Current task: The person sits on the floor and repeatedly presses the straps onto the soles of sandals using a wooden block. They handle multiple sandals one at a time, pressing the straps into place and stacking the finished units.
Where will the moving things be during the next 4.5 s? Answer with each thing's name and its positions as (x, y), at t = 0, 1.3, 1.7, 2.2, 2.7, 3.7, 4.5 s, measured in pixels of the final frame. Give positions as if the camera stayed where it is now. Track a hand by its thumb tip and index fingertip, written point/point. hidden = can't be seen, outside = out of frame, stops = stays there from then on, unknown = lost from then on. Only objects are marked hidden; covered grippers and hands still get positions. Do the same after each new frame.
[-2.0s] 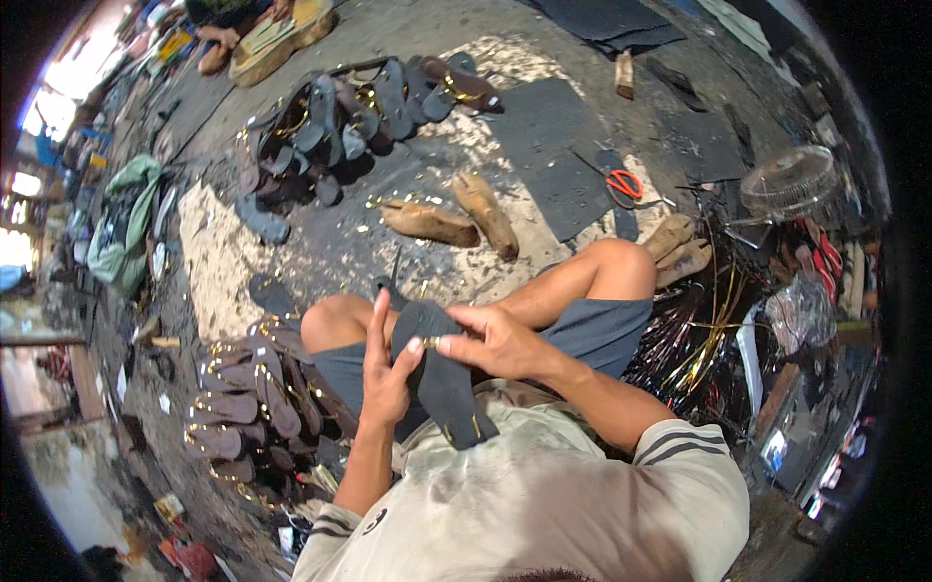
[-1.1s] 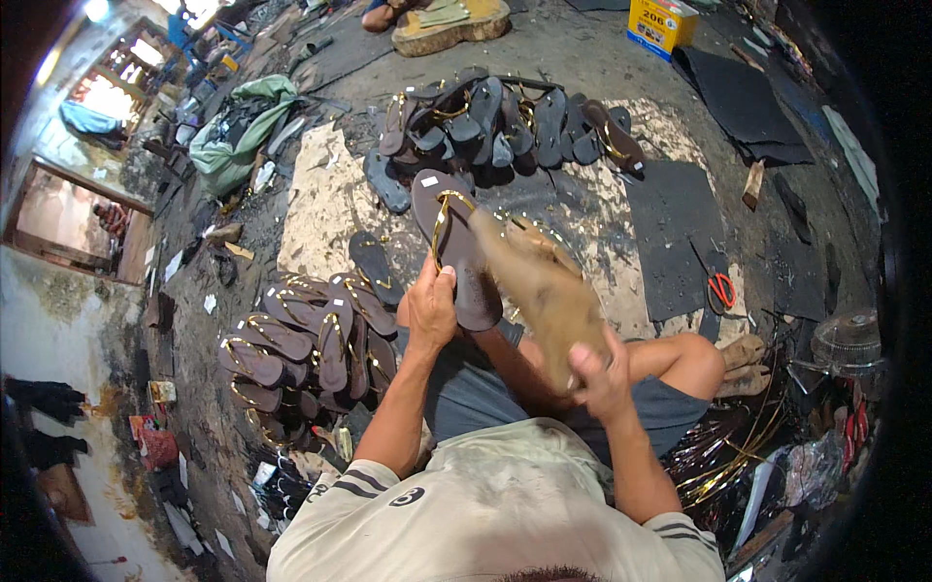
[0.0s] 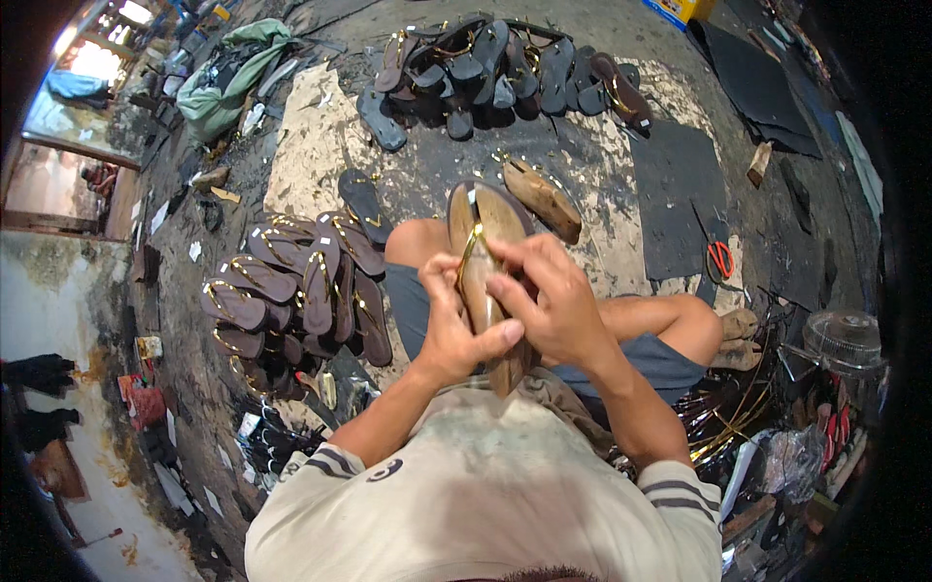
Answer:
wooden shoe last: (491, 276) hidden hidden hidden (483, 262) (612, 205) (612, 205)
brown sandal with gold straps: (488, 240) (495, 237) (510, 229) (504, 208) (333, 227) hidden hidden
brown sandal with gold straps: (622, 92) (622, 92) (622, 92) (622, 92) (622, 92) (613, 91) (538, 287)
left hand: (518, 326)/(463, 263) (465, 298)/(463, 233) (509, 299)/(493, 243) (500, 306)/(446, 217) (299, 228)/(317, 230) (320, 262)/(315, 248) (534, 265)/(543, 239)
right hand: (506, 283)/(509, 247) (521, 322)/(515, 274) (535, 289)/(529, 254) (519, 282)/(548, 237) (515, 290)/(513, 260) (624, 117)/(628, 121) (581, 250)/(583, 222)

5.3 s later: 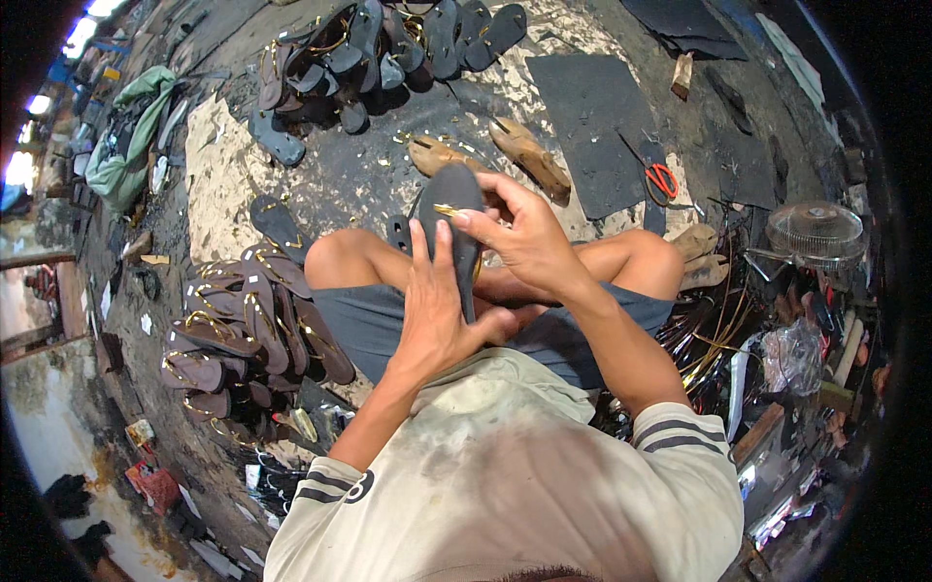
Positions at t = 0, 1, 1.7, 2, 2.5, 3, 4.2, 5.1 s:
wooden shoe last: (532, 157) (405, 216) (382, 242) (421, 303) (398, 373) (445, 370) (339, 320) (333, 263)
brown sandal with gold straps: (453, 233) (347, 202) (371, 244) (415, 300) (414, 347) (405, 350) (390, 256) (371, 190)
left hand: (492, 304)/(433, 225) (380, 252)/(365, 214) (408, 256)/(339, 218) (454, 341)/(378, 267) (379, 432)/(350, 336) (367, 351)/(388, 314) (290, 348)/(307, 216) (405, 285)/(355, 231)
right hand: (471, 212)/(465, 187) (433, 297)/(455, 227) (416, 325)/(418, 250) (446, 280)/(426, 242) (490, 387)/(490, 419) (459, 240)/(413, 268) (451, 333)/(361, 364) (421, 258)/(420, 224)

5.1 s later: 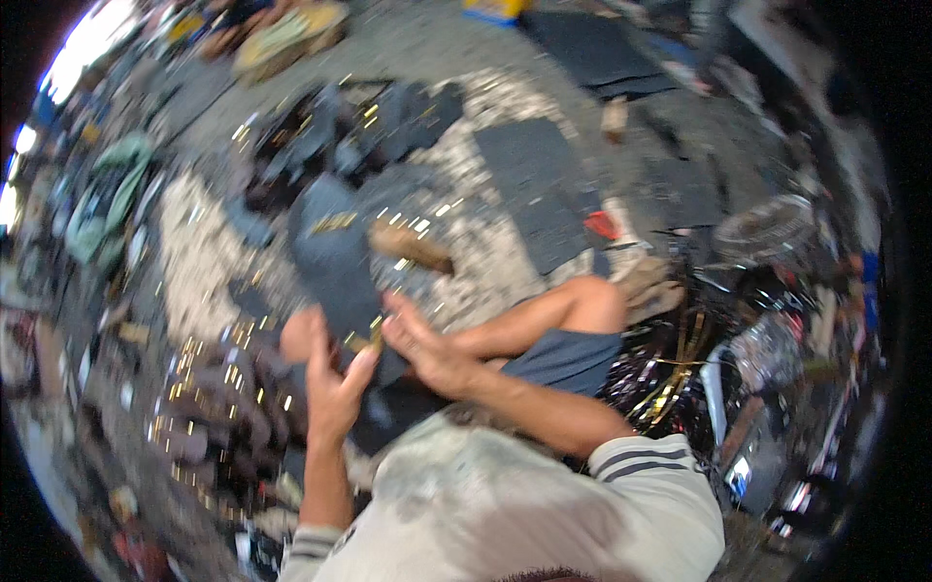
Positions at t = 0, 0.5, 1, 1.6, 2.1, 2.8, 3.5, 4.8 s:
wooden shoe last: (312, 329) (310, 309) (487, 237) hidden hidden (504, 234) stops
wooden shoe last: (412, 246) (412, 246) (412, 246) (412, 246) (412, 246) (412, 246) (412, 246) (331, 319)
brown sandal with gold straps: (338, 269) (275, 317) (194, 408) hidden hidden hidden hidden hidden
brown sandal with gold straps: (441, 108) (441, 108) (441, 108) (441, 108) (449, 105) (409, 381) (388, 317) (267, 346)
left hand: (373, 350)/(326, 306) (253, 332)/(290, 284) (209, 387)/(186, 383) (234, 433)/(211, 421) (236, 412)/(224, 404) (395, 350)/(392, 332) (426, 379)/(376, 323) (249, 288)/(227, 229)
right hand: (384, 325)/(382, 297) (353, 360)/(357, 292) (492, 240)/(508, 226) (431, 139)/(432, 152) (445, 120)/(450, 128) (410, 340)/(405, 320) (396, 302)/(392, 293) (374, 395)/(389, 331)

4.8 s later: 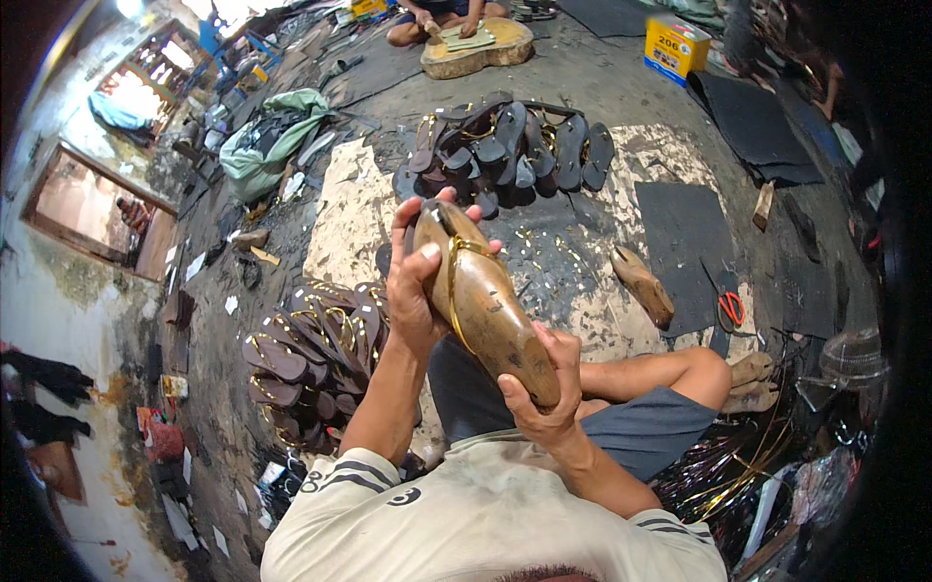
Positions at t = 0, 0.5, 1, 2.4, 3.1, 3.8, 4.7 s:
wooden shoe last: (485, 303) (477, 348) (479, 400) (506, 393) hidden hidden (577, 278)
brown sandal with gold straps: (451, 291) (491, 336) (510, 385) (523, 381) (527, 278) (527, 276) (286, 357)
left hand: (434, 248)/(423, 195) (467, 360)/(442, 325) (447, 406)/(445, 365) (508, 402)/(462, 327) (513, 333)/(491, 288) (535, 357)/(498, 287) (262, 352)/(247, 351)
right hand: (498, 379)/(535, 327) (517, 405)/(521, 334) (532, 412)/(512, 430) (507, 301)/(504, 310) (539, 362)/(549, 311) (550, 330)/(542, 308) (587, 287)/(597, 274)

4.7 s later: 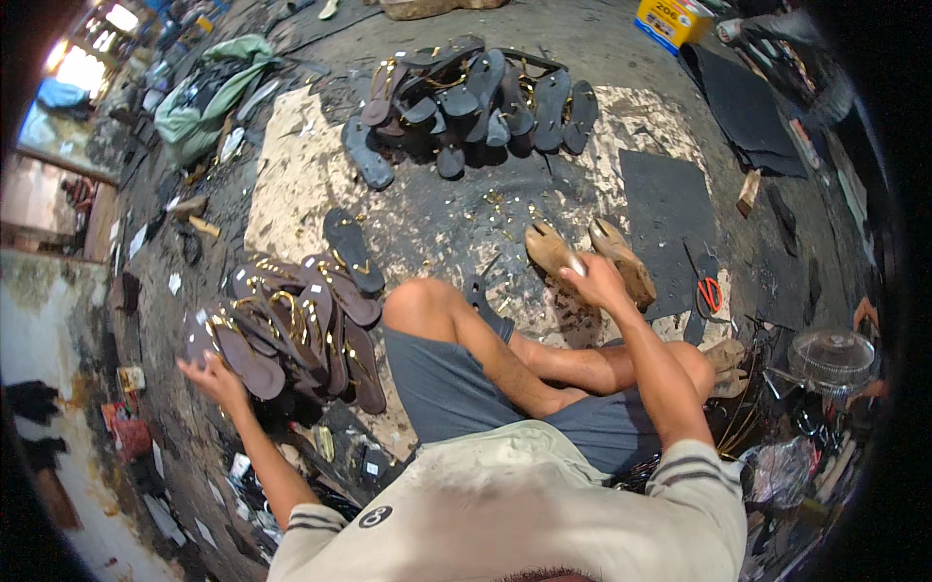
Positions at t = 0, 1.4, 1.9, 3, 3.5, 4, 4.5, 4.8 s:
wooden shoe last: (623, 259) (623, 259) (623, 259) (618, 268) (506, 325) (482, 327) (490, 355) (486, 421)
brown sandal with gold straps: hidden (499, 411) (516, 406) (476, 301) (432, 206) (428, 297) (484, 346) (527, 409)
left hand: (207, 353)/(192, 351) (504, 395)/(495, 376) (524, 410)/(515, 375) (481, 336)/(479, 309) (438, 279)/(426, 249) (327, 221)/(381, 158) (503, 375)/(448, 317) (462, 452)/(444, 374)
right hand: (564, 265)/(575, 250) (513, 380)/(507, 360) (531, 392)/(527, 361) (617, 281)/(635, 258) (533, 376)/(542, 324) (495, 397)/(539, 347) (502, 358)/(508, 305) (561, 389)/(534, 400)

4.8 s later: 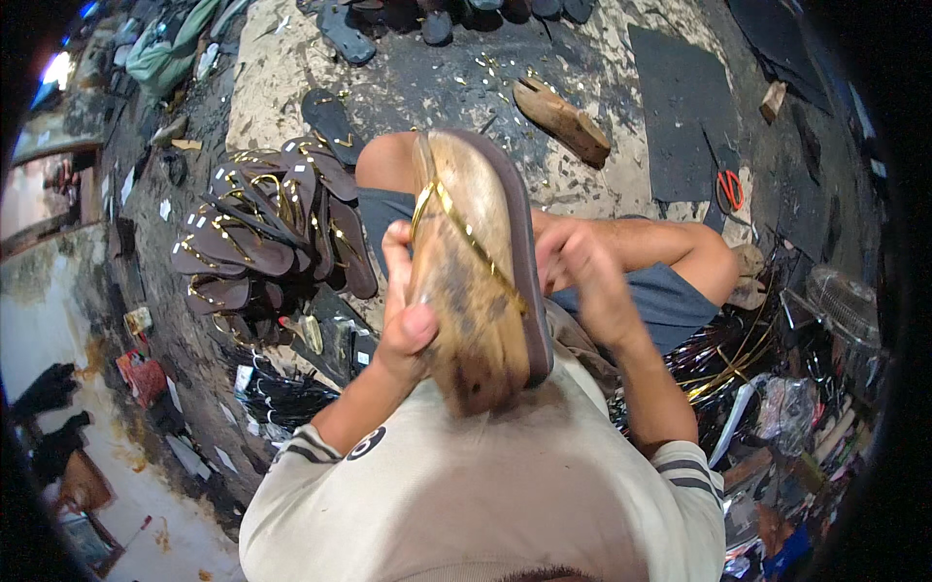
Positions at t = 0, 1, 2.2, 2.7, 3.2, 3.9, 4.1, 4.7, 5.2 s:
wooden shoe last: (469, 276) (506, 304) (450, 203) (463, 173) (476, 144) (631, 128) stops
brown sandal with gold straps: (521, 262) (475, 269) (491, 140) (481, 125) (414, 113) (315, 149) (299, 131) stops
brown sandal with gold straps: outside outside outside outside outside outside outside outside (505, 16)
left hand: (432, 312)/(420, 224) (433, 290)/(485, 276) (405, 171)/(430, 104) (488, 218)/(466, 149) (379, 208)/(366, 110) (324, 124)/(303, 121) (351, 47)/(324, 38) outside/(349, 3) (457, 77)/(450, 44)
right hand: (566, 243)/(533, 260) (571, 159)/(490, 175) (528, 246)/(466, 212) (506, 214)/(510, 168) (474, 226)/(517, 145) (638, 144)/(641, 143) (642, 151)/(652, 144) (664, 138)/(668, 129) (546, 53)/(557, 27)

